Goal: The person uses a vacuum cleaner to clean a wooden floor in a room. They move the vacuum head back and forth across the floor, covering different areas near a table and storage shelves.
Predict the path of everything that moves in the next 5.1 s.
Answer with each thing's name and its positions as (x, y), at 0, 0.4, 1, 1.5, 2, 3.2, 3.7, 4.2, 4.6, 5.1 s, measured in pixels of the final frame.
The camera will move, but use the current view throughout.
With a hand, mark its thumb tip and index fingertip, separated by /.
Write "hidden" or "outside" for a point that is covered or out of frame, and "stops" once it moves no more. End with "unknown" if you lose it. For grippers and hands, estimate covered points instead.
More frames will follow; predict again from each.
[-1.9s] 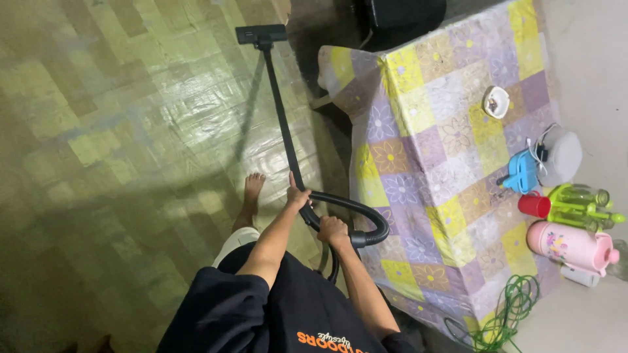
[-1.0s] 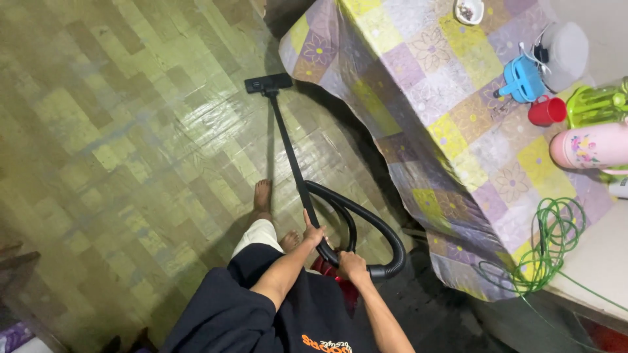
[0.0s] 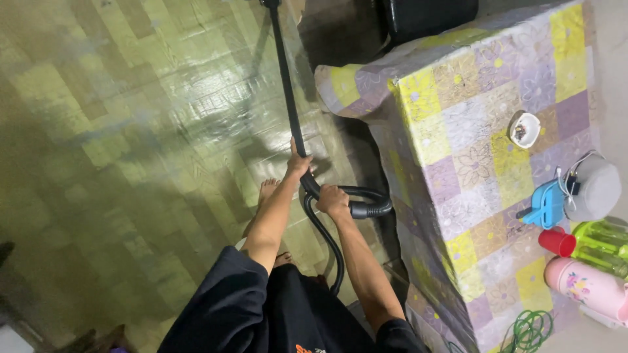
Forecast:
vacuum cleaner with black wand and hose: (290, 103) (296, 135) (314, 235) (319, 248) (315, 186) (313, 215) (331, 270) (323, 241) (304, 175) (274, 146)
left hand: (313, 156)/(292, 138) (318, 200)/(300, 180) (333, 294)/(315, 274) (344, 310)/(323, 288) (339, 247)/(317, 226) (336, 271)/(317, 250) (357, 336)/(338, 311) (352, 301)/(331, 279) (329, 232)/(310, 210) (289, 198)/(276, 177)
right hand: (318, 201)/(327, 194) (329, 245)/(333, 235) (338, 342)/(344, 334) (351, 349)/(353, 344) (347, 289)/(351, 283) (340, 316)/(345, 310) outside (363, 339)/(366, 332) (337, 272)/(341, 265) (295, 242)/(297, 246)

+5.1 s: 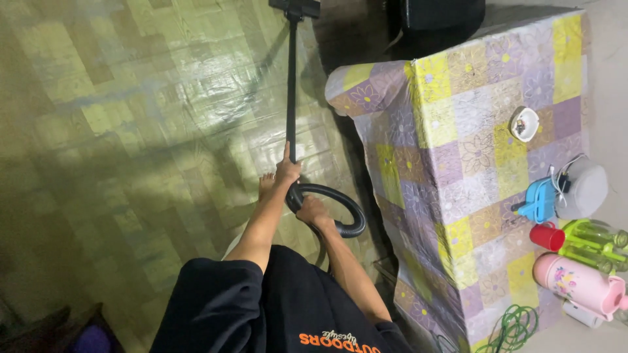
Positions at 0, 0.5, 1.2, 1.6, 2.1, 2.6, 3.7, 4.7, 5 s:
vacuum cleaner with black wand and hose: (291, 108) (281, 191) (284, 251) (279, 189) (262, 117) (257, 155) (258, 293) (229, 142) (228, 166)
left hand: (300, 162)/(288, 141) (288, 240)/(277, 219) (296, 300)/(282, 275) (288, 239)/(281, 221) (264, 171)/(255, 151) (260, 206)/(254, 185) outside/(254, 338) (236, 205)/(228, 179) (237, 235)/(226, 209)
right hand: (303, 207)/(304, 211) (286, 291)/(290, 295) outside/(299, 347) (294, 295)/(298, 284) (265, 222)/(269, 214) (257, 262)/(266, 255) outside (238, 254)/(244, 241) (239, 280)/(243, 269)

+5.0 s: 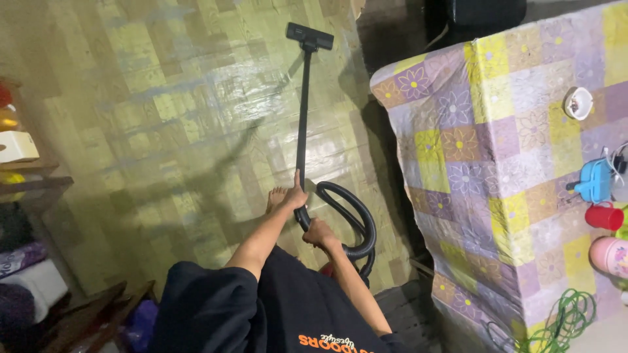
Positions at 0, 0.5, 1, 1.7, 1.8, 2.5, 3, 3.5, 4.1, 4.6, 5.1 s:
vacuum cleaner with black wand and hose: (302, 129) (306, 203) (317, 247) (292, 144) (284, 126) (290, 165) (315, 248) (314, 233) (292, 136) (275, 130) (300, 200)
left hand: (309, 193)/(298, 169) (317, 260)/(304, 236) (336, 313)/(317, 288) (312, 200)/(295, 183) (299, 181)/(287, 165) (307, 219)/(294, 202) (338, 306)/(328, 279) (339, 279)/(320, 260) (320, 180)/(302, 164) (297, 175)/(279, 154) (325, 238)/(305, 219)
right hand: (307, 237)/(309, 230) (316, 304)/(320, 294) outside (319, 243)/(322, 237) (308, 225)/(311, 219) (315, 267)/(319, 258) outside/(354, 337) (348, 327)/(352, 312) (332, 226)/(336, 215) (299, 222)/(303, 211) (335, 284)/(337, 269)

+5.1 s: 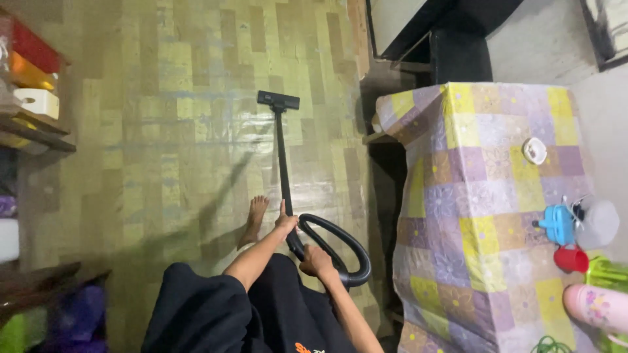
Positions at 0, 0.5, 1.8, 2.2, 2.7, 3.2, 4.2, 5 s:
vacuum cleaner with black wand and hose: (284, 175) (298, 236) (254, 89) (257, 113) (269, 179) (276, 216) (236, 77) (242, 147)
left hand: (300, 219)/(284, 199) (323, 288)/(300, 267) (268, 129)/(254, 119) (270, 155)/(257, 143) (287, 226)/(271, 211) (303, 264)/(284, 247) (248, 122)/(236, 110) (258, 190)/(241, 173)
right hand: (301, 263)/(306, 253) (326, 344)/(331, 328) (266, 167)/(270, 163) (279, 196)/(278, 193) (299, 276)/(297, 269) (307, 320)/(317, 308) (255, 154)/(255, 151) (266, 230)/(265, 229)

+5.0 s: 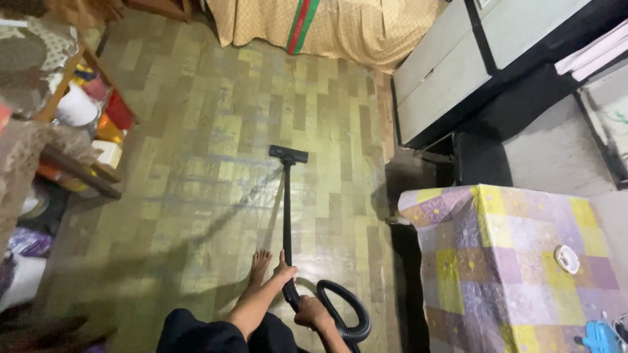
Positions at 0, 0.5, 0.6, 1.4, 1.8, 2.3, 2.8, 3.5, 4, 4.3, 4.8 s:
vacuum cleaner with black wand and hose: (287, 224) (289, 298) (288, 300) (277, 187) (277, 148) (274, 189) (277, 276) (268, 249) (260, 180) (258, 157) (258, 196)
left hand: (294, 267)/(279, 247) outside/(289, 333) outside/(289, 331) (286, 233)/(272, 219) (285, 187)/(274, 176) (280, 231)/(271, 214) (294, 333)/(275, 312) (277, 296)/(264, 280) (269, 222)/(258, 212) (267, 192)/(257, 185) (270, 236)/(258, 224)
right hand: (304, 313)/(301, 311) outside outside (296, 274)/(291, 248) (284, 214)/(287, 209) (288, 271)/(285, 268) outside outside/(285, 350) (271, 260)/(270, 259) (265, 231)/(268, 226) (270, 283)/(270, 279)

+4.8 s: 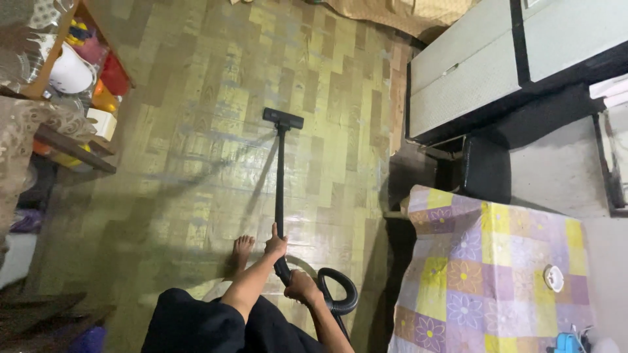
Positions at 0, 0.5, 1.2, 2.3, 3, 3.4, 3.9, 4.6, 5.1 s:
vacuum cleaner with black wand and hose: (280, 196) (280, 281) (276, 270) (266, 172) (280, 275) (279, 312) (263, 254) (254, 155) (250, 209)
left hand: (286, 236)/(274, 221) (290, 334)/(274, 314) (286, 318)/(272, 300) (273, 214)/(262, 200) (294, 323)/(278, 305) outside/(278, 344) (272, 301)/(258, 284) (259, 199)/(249, 187) (254, 256)/(243, 240)
right hand: (292, 292)/(290, 286) outside outside (271, 264)/(274, 259) outside outside outside/(280, 351) (261, 248)/(263, 242) (255, 318)/(257, 307)

